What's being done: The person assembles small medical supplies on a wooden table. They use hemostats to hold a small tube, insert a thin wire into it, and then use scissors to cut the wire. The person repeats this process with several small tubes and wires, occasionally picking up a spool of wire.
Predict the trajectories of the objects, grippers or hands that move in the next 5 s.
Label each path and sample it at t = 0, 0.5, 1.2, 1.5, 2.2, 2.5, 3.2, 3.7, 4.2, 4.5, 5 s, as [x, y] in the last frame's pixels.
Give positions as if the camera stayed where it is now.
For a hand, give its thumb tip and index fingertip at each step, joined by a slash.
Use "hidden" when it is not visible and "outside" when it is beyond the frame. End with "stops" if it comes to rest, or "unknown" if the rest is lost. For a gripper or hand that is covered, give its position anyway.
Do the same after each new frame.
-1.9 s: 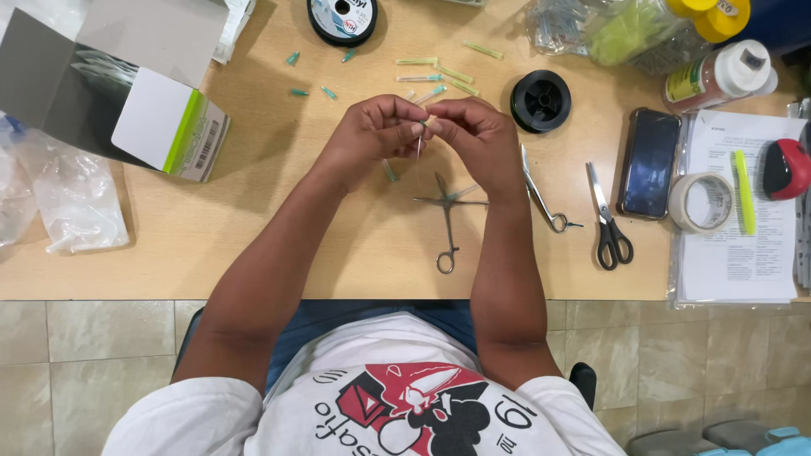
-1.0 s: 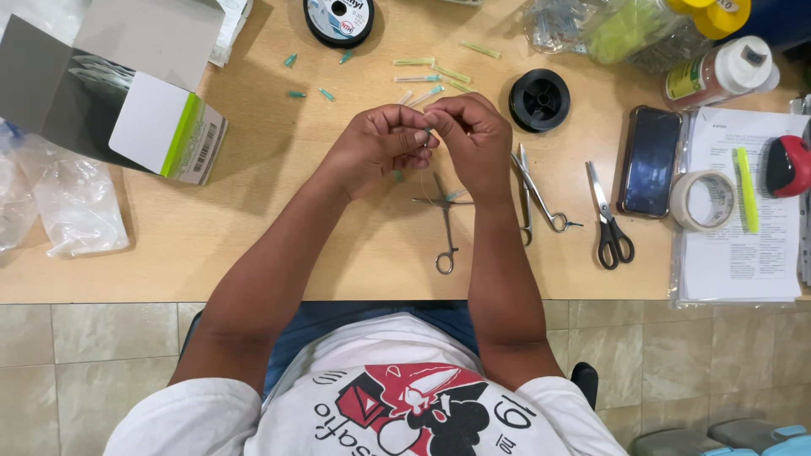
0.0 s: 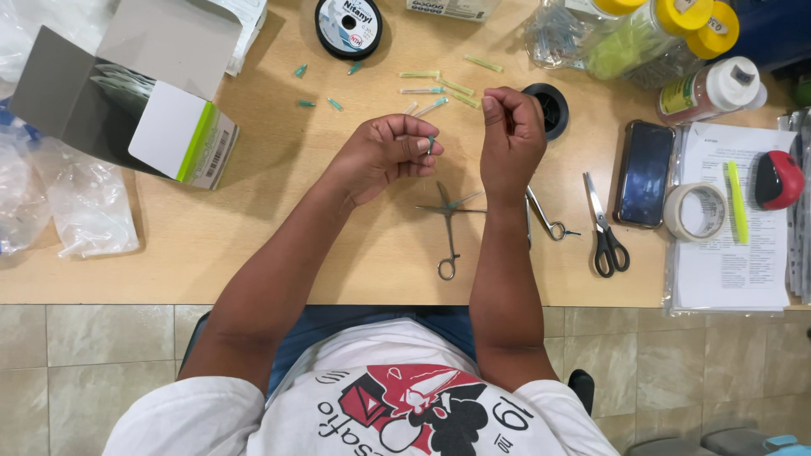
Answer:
steel hemostat clamp: [451, 222] [451, 222] [451, 222] [451, 222] [451, 222] [451, 222] [426, 224] [422, 229] [433, 198] [412, 182] [415, 156]
teal plastic needle hub: [431, 143] [440, 145] [425, 136] [431, 143] [430, 145] [413, 122] [410, 114] [401, 107] [397, 98] [392, 94] [411, 107]
thin steel needle: [428, 153] [435, 155] [424, 163] [427, 169] [427, 162] [420, 146] [424, 128] [426, 114] [420, 100] [415, 94] [433, 108]
thin nylon thread: [461, 119] [471, 119] [437, 128] [434, 134] [434, 134] hidden hidden hidden hidden hidden hidden
left hand: [429, 144]/[434, 132] [433, 149]/[438, 138] [423, 137]/[431, 125] [429, 146]/[435, 134] [429, 146]/[436, 132] [411, 123]/[415, 112] [408, 118]/[408, 105] [399, 110]/[397, 97] [395, 102]/[386, 92] [387, 100]/[381, 88] [405, 112]/[403, 103]
right hand: [489, 97]/[489, 94] [496, 96]/[494, 90] [447, 121]/[446, 115] [437, 127]/[435, 127] [438, 122]/[437, 114] [469, 155]/[470, 133] [450, 259]/[457, 221] [461, 258]/[460, 241] [399, 247]/[429, 233] [382, 227]/[398, 219] [378, 194]/[403, 198]

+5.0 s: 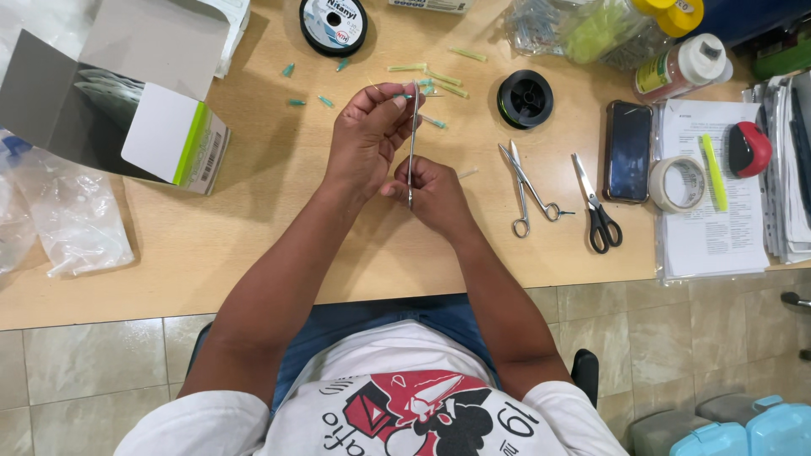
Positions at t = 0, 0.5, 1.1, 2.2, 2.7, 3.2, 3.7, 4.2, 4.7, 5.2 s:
steel hemostat clamp: [413, 146] [416, 148] [416, 149] [420, 154] [422, 155] [420, 160] [421, 221] [407, 221] stops
teal plastic needle hub: [407, 96] [413, 100] [410, 101] [416, 107] [420, 109] [417, 107] [387, 84] [401, 90] [409, 100] [415, 107]
thin steel needle: [428, 96] [432, 98] [430, 101] [435, 106] [440, 108] [436, 103] [408, 83] [418, 83] [423, 95] [456, 99]
left hand: [402, 101]/[399, 93] [408, 102]/[409, 98] [409, 102]/[408, 105] [415, 104]/[417, 110] [417, 105]/[421, 108] [412, 105]/[419, 107] [381, 84]/[390, 84] [392, 92]/[403, 92] [400, 98]/[411, 99] [408, 103]/[414, 110]
right hand: [379, 186]/[403, 189] [385, 186]/[402, 190] [387, 187]/[405, 190] [399, 196]/[407, 200] [394, 192]/[412, 195] [389, 209]/[404, 198] [436, 273]/[439, 212] [430, 265]/[443, 245] [426, 136]/[433, 118] [440, 100]/[438, 101]

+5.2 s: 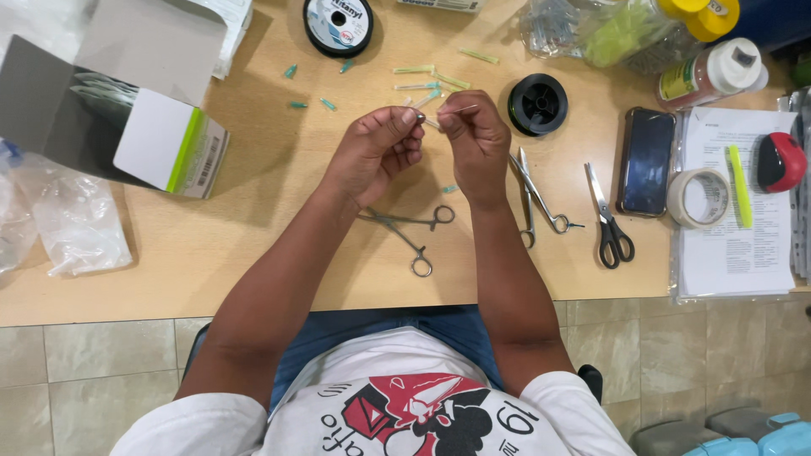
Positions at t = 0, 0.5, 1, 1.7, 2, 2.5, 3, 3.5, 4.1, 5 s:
teal plastic needle hub: [418, 117] [405, 102] [423, 124] [371, 112] [347, 107] [307, 97] stops
thin steel needle: [461, 110] hidden hidden hidden hidden hidden hidden [420, 113] [429, 139] [434, 150]
thin nylon thread: [433, 115] [435, 121] [438, 126] hidden hidden hidden hidden [422, 121] [431, 139] [435, 138]
left hand: [411, 112]/[418, 119] [398, 104]/[398, 113] [424, 125]/[424, 124] [299, 56]/[301, 46] [325, 86]/[322, 66] [421, 124]/[425, 128] [412, 122]/[410, 137] [408, 114]/[401, 124] [425, 141]/[422, 141] [429, 157]/[426, 149]
right hand: [444, 110]/[442, 111] [617, 95]/[610, 96] [450, 122]/[450, 126] [566, 86]/[559, 96] [485, 102]/[484, 102] [441, 127]/[434, 135] [434, 120]/[429, 131] [432, 126]/[428, 112] [435, 138]/[440, 142] [444, 122]/[434, 123]

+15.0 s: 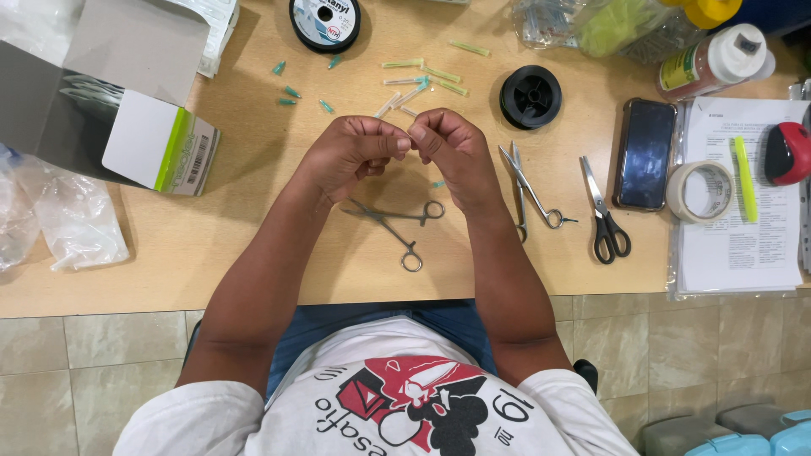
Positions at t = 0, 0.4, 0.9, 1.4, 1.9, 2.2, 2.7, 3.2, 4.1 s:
steel surgical scissors: [525, 191] [525, 191] [525, 191] [525, 191] [525, 191] [525, 191] [525, 191] [535, 185] [545, 208]
thin steel needle: [412, 142] [411, 142] [410, 143] [412, 143] [412, 146] [411, 144] [413, 140] [426, 141] [439, 148]
thin nylon thread: [413, 138] [413, 138] [412, 138] [414, 138] [413, 141] [413, 137] [414, 137] [432, 147] [446, 153]
left hand: [409, 145]/[408, 141] [407, 145]/[406, 142] [408, 147]/[406, 141] [409, 148]/[407, 143] [408, 151]/[407, 145] [409, 148]/[407, 143] [409, 142]/[405, 139] [423, 136]/[417, 135] [436, 142]/[428, 144]
right hand: [415, 127]/[415, 131] [415, 129]/[417, 134] [415, 127]/[414, 131] [416, 128]/[418, 131] [415, 128]/[416, 135] [418, 125]/[415, 132] [417, 124]/[412, 127] [525, 223]/[547, 201] [520, 242]/[534, 235]

